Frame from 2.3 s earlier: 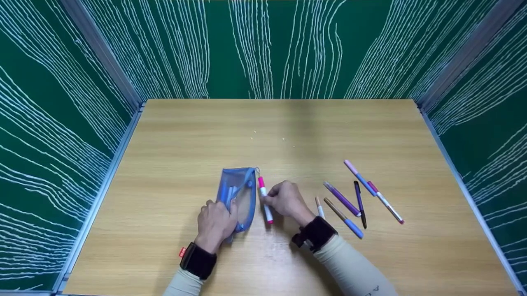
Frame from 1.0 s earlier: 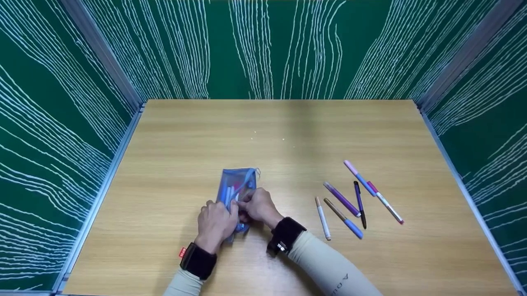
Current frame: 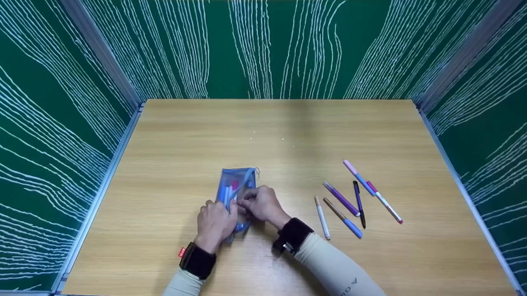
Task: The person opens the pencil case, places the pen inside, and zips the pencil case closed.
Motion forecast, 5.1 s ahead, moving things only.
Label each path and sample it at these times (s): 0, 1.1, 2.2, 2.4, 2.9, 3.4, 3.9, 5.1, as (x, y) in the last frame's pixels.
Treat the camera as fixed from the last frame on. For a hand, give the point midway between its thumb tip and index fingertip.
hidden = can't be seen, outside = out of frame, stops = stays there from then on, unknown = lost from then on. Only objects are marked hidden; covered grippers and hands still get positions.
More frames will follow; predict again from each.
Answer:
white pen with peach cap: (322, 218) (322, 218) (322, 218) (322, 218) (321, 218) (318, 216) (306, 208) (282, 200)
right hand: (250, 201) (284, 192) (323, 198) (329, 202) (333, 213) (332, 213) (319, 209) (292, 201)

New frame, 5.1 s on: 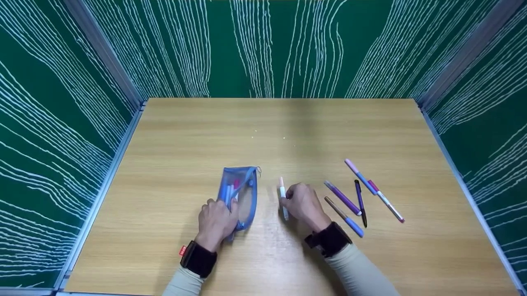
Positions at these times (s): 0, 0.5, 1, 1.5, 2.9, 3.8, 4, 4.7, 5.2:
white pen with peach cap: (283, 199) (274, 197) (261, 196) (249, 199) (241, 202) stops
right hand: (293, 199) (284, 198) (271, 197) (259, 199) (262, 200) (284, 199) (291, 198) (327, 204) (349, 203)

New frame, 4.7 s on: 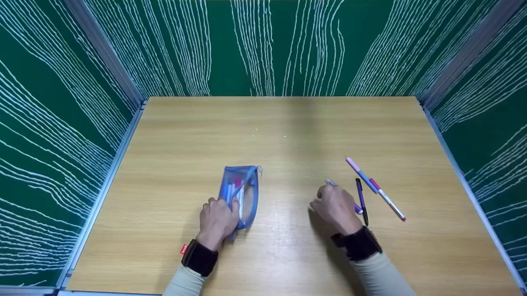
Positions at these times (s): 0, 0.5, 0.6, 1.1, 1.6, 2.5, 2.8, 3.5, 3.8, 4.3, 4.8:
gold pen with blue cap: (345, 215) (345, 215) (345, 215) (344, 214) (336, 211) (305, 204) (292, 201) (260, 197) (253, 197) (245, 196) (239, 199)
right hand: (328, 203) (351, 202) (354, 203) (356, 205) (344, 199) (314, 194) (300, 192) (270, 190) (263, 190) (251, 194) (248, 197)

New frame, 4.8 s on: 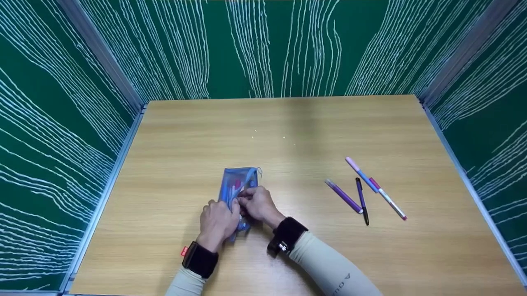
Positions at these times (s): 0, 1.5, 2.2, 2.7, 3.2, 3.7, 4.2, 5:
thick purple marker: (344, 197) (344, 197) (344, 197) (344, 197) (344, 197) (343, 195) (342, 195) (322, 194)
right hand: (248, 199) (279, 192) (303, 191) (322, 189) (343, 190) (357, 191) (356, 191) (327, 189)

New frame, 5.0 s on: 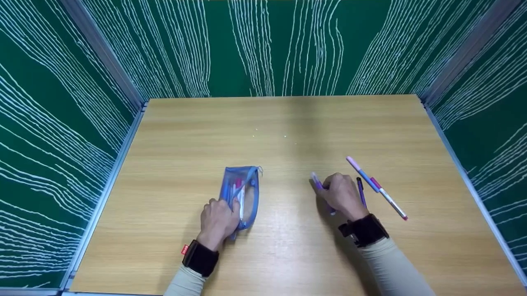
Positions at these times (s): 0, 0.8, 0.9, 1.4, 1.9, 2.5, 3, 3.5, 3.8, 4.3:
thick purple marker: (323, 193) (292, 194) (289, 194) (274, 194) (264, 195) (255, 196) (249, 198) (241, 201) (237, 201) (235, 200)
right hand: (328, 189) (300, 189) (298, 189) (284, 189) (273, 191) (265, 192) (259, 192) (252, 194) stops

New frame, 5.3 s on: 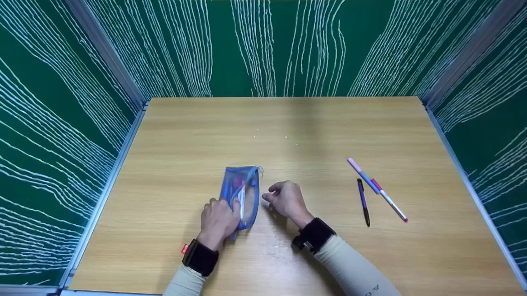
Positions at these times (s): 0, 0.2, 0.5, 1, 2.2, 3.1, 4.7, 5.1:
purple and black ballpoint pen: (364, 202) (364, 202) (364, 202) (364, 202) (364, 202) (363, 202) (325, 191) (311, 189)
right hand: (276, 193) (282, 192) (292, 192) (310, 190) (365, 194) (378, 198) (333, 188) (319, 186)

